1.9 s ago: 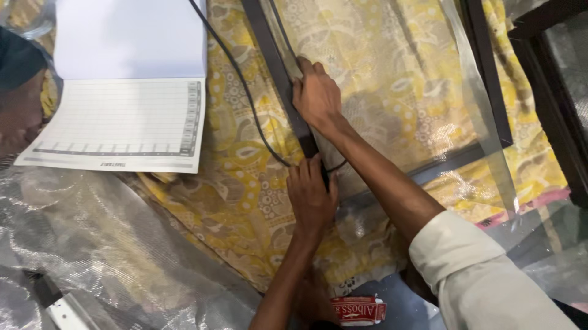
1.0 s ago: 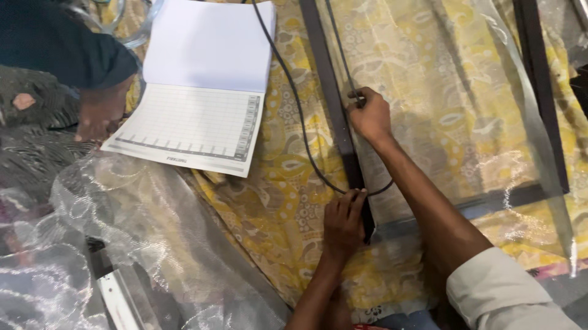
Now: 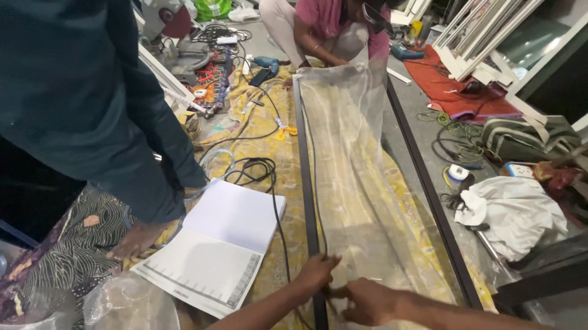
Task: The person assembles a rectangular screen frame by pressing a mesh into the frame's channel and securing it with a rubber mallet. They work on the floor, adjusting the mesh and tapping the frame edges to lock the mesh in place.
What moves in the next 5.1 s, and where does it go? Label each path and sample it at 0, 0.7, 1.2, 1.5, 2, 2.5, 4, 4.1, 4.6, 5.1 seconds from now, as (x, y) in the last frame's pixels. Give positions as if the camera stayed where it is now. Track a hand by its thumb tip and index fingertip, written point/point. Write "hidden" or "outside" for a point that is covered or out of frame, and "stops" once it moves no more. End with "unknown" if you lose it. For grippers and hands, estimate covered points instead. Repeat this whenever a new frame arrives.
black rubber spline cord: (283, 238) (285, 248) (288, 257) (289, 256) (291, 254) (289, 254) (295, 279) (295, 278) (294, 276) (291, 274)
translucent screen mesh sheet: (367, 183) (367, 183) (367, 183) (367, 183) (367, 183) (367, 183) (383, 299) (383, 296) (398, 301) (381, 284)
left hand: (340, 256)/(335, 266) (306, 289)/(301, 307) (304, 289)/(294, 304) (304, 290)/(293, 305) (301, 287)/(290, 298) (297, 284)/(288, 291) (325, 301)/(312, 289) (323, 304)/(305, 289) (317, 304)/(304, 292) (314, 304)/(308, 294)
right hand: (345, 310)/(326, 293) (441, 184)/(442, 176) (469, 192)/(468, 190) (468, 192)/(467, 191) (461, 191)/(469, 192) (397, 249)/(396, 224) outside stops

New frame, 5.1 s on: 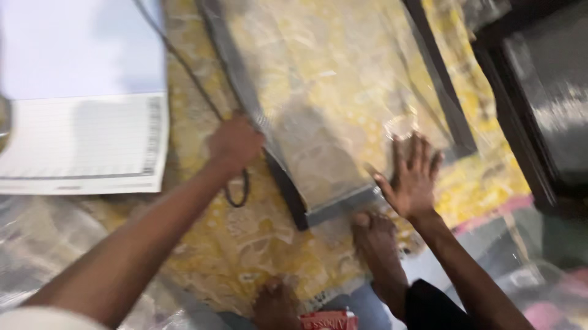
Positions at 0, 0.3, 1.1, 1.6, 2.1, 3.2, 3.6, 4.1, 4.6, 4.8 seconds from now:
black rubber spline cord: (213, 110) (206, 101) (223, 123) (234, 157) (215, 183) (201, 155) (204, 163) (212, 171) (214, 184) (214, 183)
translucent screen mesh sheet: (331, 92) (316, 83) (337, 140) (360, 135) (354, 130) (344, 99) (365, 90) (365, 110) (379, 120) (383, 123)
left hand: (257, 135)/(247, 126) (262, 132)/(249, 121) (261, 133)/(245, 127) (251, 134)/(222, 121) (221, 227)/(209, 229) (216, 237)/(207, 230) (237, 250)/(225, 234) (236, 245)/(226, 232) stops
right hand: (375, 175)/(399, 136) (376, 177)/(398, 138) (375, 177)/(397, 140) (378, 176)/(400, 138) (405, 153)/(415, 143) (269, 147)/(263, 109) (299, 141)/(287, 111) (331, 159)/(325, 140) (389, 173)/(391, 142) (385, 172)/(390, 141)

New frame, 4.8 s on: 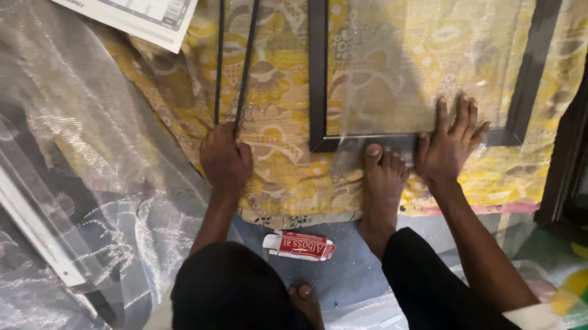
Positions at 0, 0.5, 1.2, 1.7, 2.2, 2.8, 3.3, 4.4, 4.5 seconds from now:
black rubber spline cord: (237, 69) (242, 46) (230, 19) (221, 43) (212, 37) (225, 22) (236, 37) (267, 84) (284, 81)
translucent screen mesh sheet: (446, 73) (453, 24) (430, 77) stops
steel-handled hammer: hidden outside outside hidden hidden (493, 119) (552, 123) (576, 124) (576, 124)
left hand: (240, 139)/(232, 124) (241, 141)/(234, 126) (242, 141)/(231, 130) (232, 156)/(221, 149) (231, 156)/(220, 148) (245, 136)/(229, 125) (251, 133)/(239, 125) (261, 115)/(247, 130) (269, 110)/(252, 127)
right hand: (419, 128)/(441, 98) (423, 135)/(450, 101) (383, 160)/(385, 142) (373, 173)/(378, 163) (371, 164)/(377, 153) (449, 113)/(454, 102) (526, 81)/(557, 58) (463, 90)/(487, 62) (497, 87)/(526, 57)

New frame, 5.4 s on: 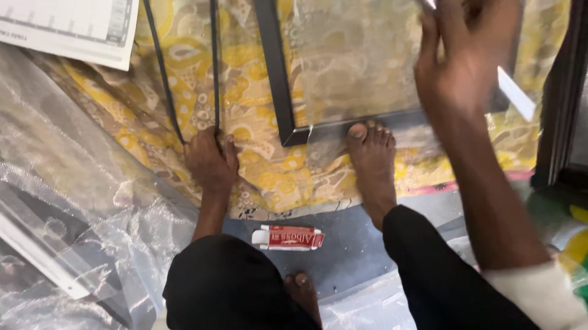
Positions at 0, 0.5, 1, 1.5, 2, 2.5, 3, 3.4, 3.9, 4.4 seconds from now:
black rubber spline cord: (213, 82) (208, 90) (260, 166) (233, 125) (224, 109) (194, 70) (213, 99) (228, 114) (242, 122) (251, 127)
steel-handled hammer: (487, 60) (477, 16) outside stops
left hand: (231, 137)/(215, 128) (222, 128)/(213, 128) (390, 221)/(353, 151) (357, 183)/(332, 184) (307, 119)/(307, 127) (309, 132)/(324, 134) (313, 147)/(315, 140) (325, 166)/(325, 166) (323, 196)/(317, 189) (329, 207)/(325, 203)
right hand: (448, 55)/(459, 36) (446, 11)/outside outside (326, 98)/(314, 60) (331, 162)/(333, 143) (336, 184)/(326, 167) (288, 59)/(298, 23) (295, 88)/(292, 54) (301, 128)/(297, 92) (309, 147)/(299, 112)

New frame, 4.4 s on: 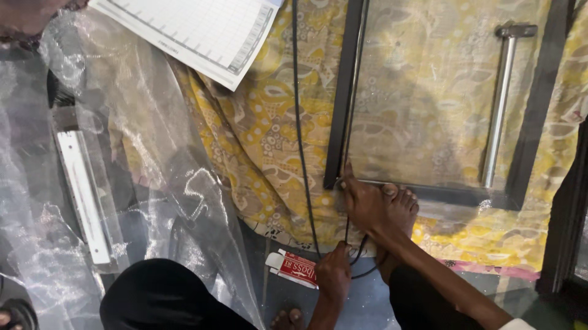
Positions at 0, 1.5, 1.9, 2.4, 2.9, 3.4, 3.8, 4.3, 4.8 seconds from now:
right hand: (347, 189)/(348, 159) (336, 182)/(343, 157) stops

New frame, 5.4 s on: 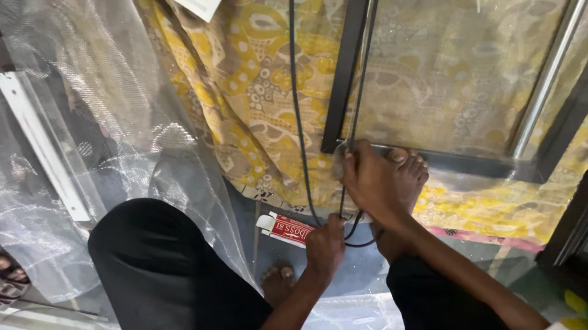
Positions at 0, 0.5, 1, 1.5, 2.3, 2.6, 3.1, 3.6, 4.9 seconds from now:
black rubber spline cord: (301, 142) (307, 153) (305, 147) (304, 146) (301, 118) (300, 117) (304, 155) (304, 162) (302, 146)
translucent screen mesh sheet: (464, 82) (422, 64) (427, 60) (448, 82) (411, 133) (401, 132) (418, 130) (418, 118) (421, 112)
left hand: (344, 223)/(338, 227) (332, 241)/(331, 239) (342, 225)/(341, 224) (345, 123)/(343, 123) (332, 129)/(329, 125) (336, 139)/(329, 134) (332, 134)/(323, 120) (332, 130)/(318, 116) (328, 168)/(326, 167)
right hand: (346, 154)/(354, 153) (329, 177)/(332, 184) (338, 178)/(342, 185) (345, 200)/(347, 193) (333, 183)/(334, 184) (335, 181)/(332, 184) (336, 188)/(336, 187) (333, 197)/(332, 196) (333, 191)/(332, 188)

